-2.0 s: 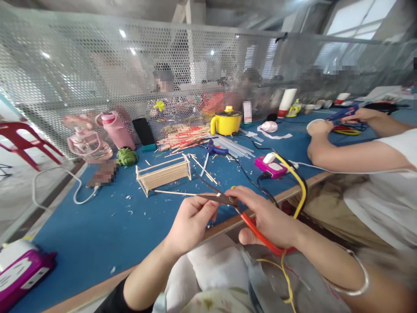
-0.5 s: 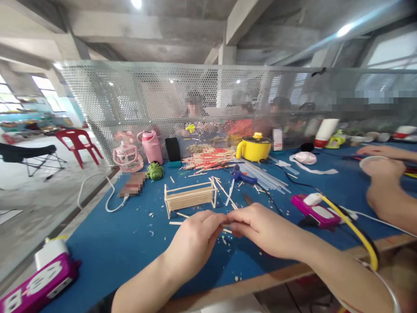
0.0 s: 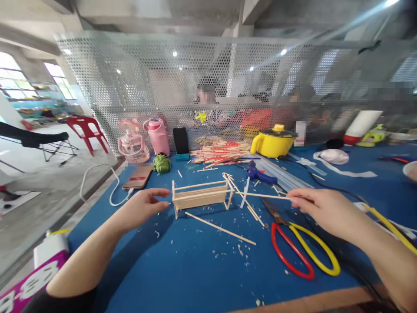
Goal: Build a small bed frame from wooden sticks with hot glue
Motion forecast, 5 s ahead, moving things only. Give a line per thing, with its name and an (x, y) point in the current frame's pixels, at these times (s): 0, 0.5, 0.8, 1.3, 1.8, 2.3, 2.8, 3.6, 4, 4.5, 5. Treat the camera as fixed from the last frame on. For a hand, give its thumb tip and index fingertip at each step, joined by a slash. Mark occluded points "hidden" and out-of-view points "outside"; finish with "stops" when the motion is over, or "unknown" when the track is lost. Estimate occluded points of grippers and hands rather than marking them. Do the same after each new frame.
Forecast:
red and yellow scissors: (290, 232) (290, 232) (290, 232) (290, 232) (290, 232) (290, 232) (290, 232) (290, 232) (290, 232) (290, 232) (278, 228)
thin wooden stick: (264, 196) (213, 190) (205, 191) (206, 192) stops
left hand: (169, 198)/(169, 192) (182, 197)/(183, 193) (183, 195)/(185, 191) (182, 193)/(185, 190) (183, 194)/(181, 194) (183, 191)/(181, 194) (182, 192)/(182, 191) stops
right hand: (292, 197)/(288, 199) (245, 186)/(242, 189) (234, 187)/(232, 191) (233, 185)/(232, 189) (230, 185)/(228, 188) (228, 190)/(224, 187) (227, 188)/(225, 189) (226, 186)/(224, 187) (227, 186)/(223, 187) (242, 182)/(238, 176) (275, 227)/(270, 212)

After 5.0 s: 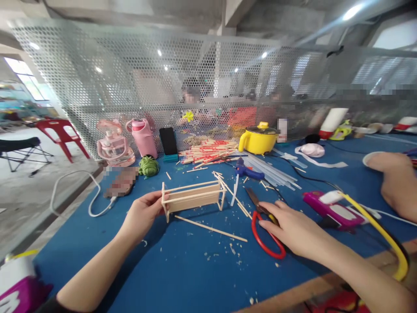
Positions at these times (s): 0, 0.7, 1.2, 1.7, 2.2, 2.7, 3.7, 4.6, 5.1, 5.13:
blue hot glue gun: (247, 171) (244, 169) (248, 167) (259, 163) (259, 166) (259, 169) (255, 174) (253, 180) (252, 176) (253, 174)
thin wooden stick: (193, 197) (193, 197) (193, 197) (193, 197) (210, 188) (211, 186) (207, 182) (185, 176) (226, 201) (225, 202)
left hand: (171, 196)/(172, 193) (172, 194)/(173, 191) (171, 194)/(172, 191) (154, 190)/(149, 180) (209, 190)/(208, 185) (209, 190)/(206, 190) (200, 187)/(206, 179) (202, 159)/(201, 160) (229, 210)/(232, 213) (227, 210)/(230, 212)
right hand: (264, 221)/(259, 207) (252, 176)/(248, 169) (255, 174)/(250, 166) (260, 172)/(254, 161) (256, 178)/(252, 170) (261, 182)/(252, 177) (256, 181)/(254, 171) (258, 199)/(257, 191) (258, 182)/(257, 177) (259, 180)/(258, 176)

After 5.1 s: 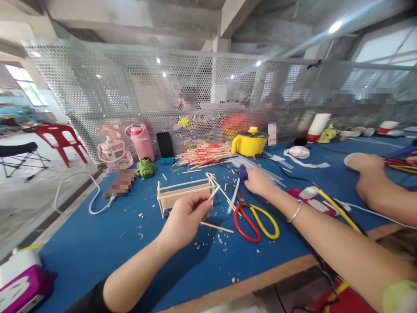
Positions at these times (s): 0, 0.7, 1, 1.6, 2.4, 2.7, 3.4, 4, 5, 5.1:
red and yellow scissors: (250, 213) (250, 213) (250, 213) (277, 231) (253, 263) (252, 267) (255, 273) (250, 266) (244, 242) (254, 244)
blue hot glue gun: (242, 174) (240, 170) (231, 171) (234, 173) stops
thin wooden stick: (212, 196) (208, 215) (208, 216) (208, 216) (195, 224) (196, 225) (196, 227) (197, 226) (198, 219) (198, 214)
left hand: (213, 202)/(216, 204) (211, 218)/(220, 216) (210, 219)/(219, 216) (212, 212)/(220, 216) (217, 231)/(216, 249) (217, 233)/(223, 244) (217, 237)/(222, 252) (213, 234)/(218, 246) (183, 195)/(182, 195) (186, 197)/(183, 198)
right hand: (247, 179)/(247, 175) (241, 177)/(239, 166) (235, 176)/(235, 169) (271, 252)/(261, 223) (233, 308)/(226, 226) outside/(228, 225) outside/(227, 229) (231, 291)/(231, 230) (226, 233)/(225, 223) (233, 230)/(234, 220)

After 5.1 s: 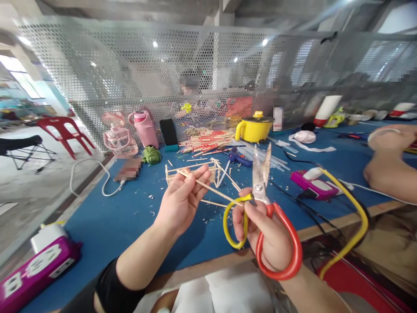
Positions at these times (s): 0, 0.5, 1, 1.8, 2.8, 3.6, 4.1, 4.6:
red and yellow scissors: (261, 214) (272, 194) (265, 195) (275, 205) (253, 181) stops
thin wooden stick: (208, 188) (218, 196) (226, 197) (231, 193) (236, 156) (220, 167) (198, 169) (200, 172)
left hand: (195, 175)/(193, 175) (220, 198)/(219, 195) (208, 184)/(214, 176) (219, 205)/(221, 208) (162, 175)/(161, 170) (174, 171)/(176, 173) stops
right hand: (241, 201)/(242, 194) (254, 184)/(255, 177) (249, 188)/(249, 181) (272, 200)/(273, 193) (258, 153)/(256, 158) (243, 163)/(241, 167) (219, 164)/(219, 168) (221, 163)/(222, 168)

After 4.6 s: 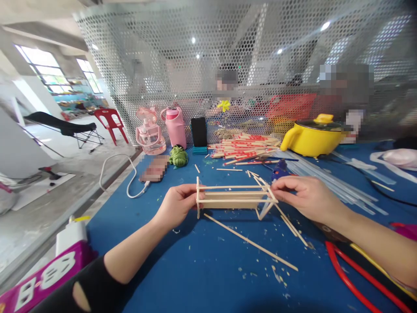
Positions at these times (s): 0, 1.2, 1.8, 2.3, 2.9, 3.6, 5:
right hand: (271, 189)/(271, 195) (269, 206)/(260, 195) (265, 203)/(261, 192) (268, 242)/(278, 246) (251, 224)/(240, 193) (258, 232)/(239, 192) (271, 218)/(259, 183)

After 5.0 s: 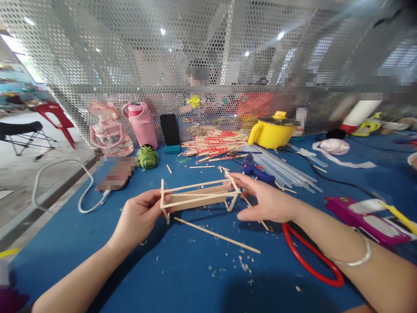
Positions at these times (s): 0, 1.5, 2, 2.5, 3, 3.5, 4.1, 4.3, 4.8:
thin wooden stick: (199, 195) (199, 196) (217, 184) (216, 188) (217, 188) (215, 185) (200, 190) stops
left hand: (174, 198)/(173, 196) (157, 179)/(157, 161) (207, 190)/(221, 176) (204, 190)/(215, 178) (206, 187)/(213, 177) (208, 190)/(216, 172) (163, 201)/(166, 189) (170, 216)/(177, 189) (173, 198)/(172, 192)
right hand: (237, 211)/(226, 178) (224, 189)/(227, 171) (225, 190)/(226, 171) (225, 192)/(228, 171) (226, 193)/(227, 171) (226, 194)/(226, 171) (224, 191)/(227, 171) stops

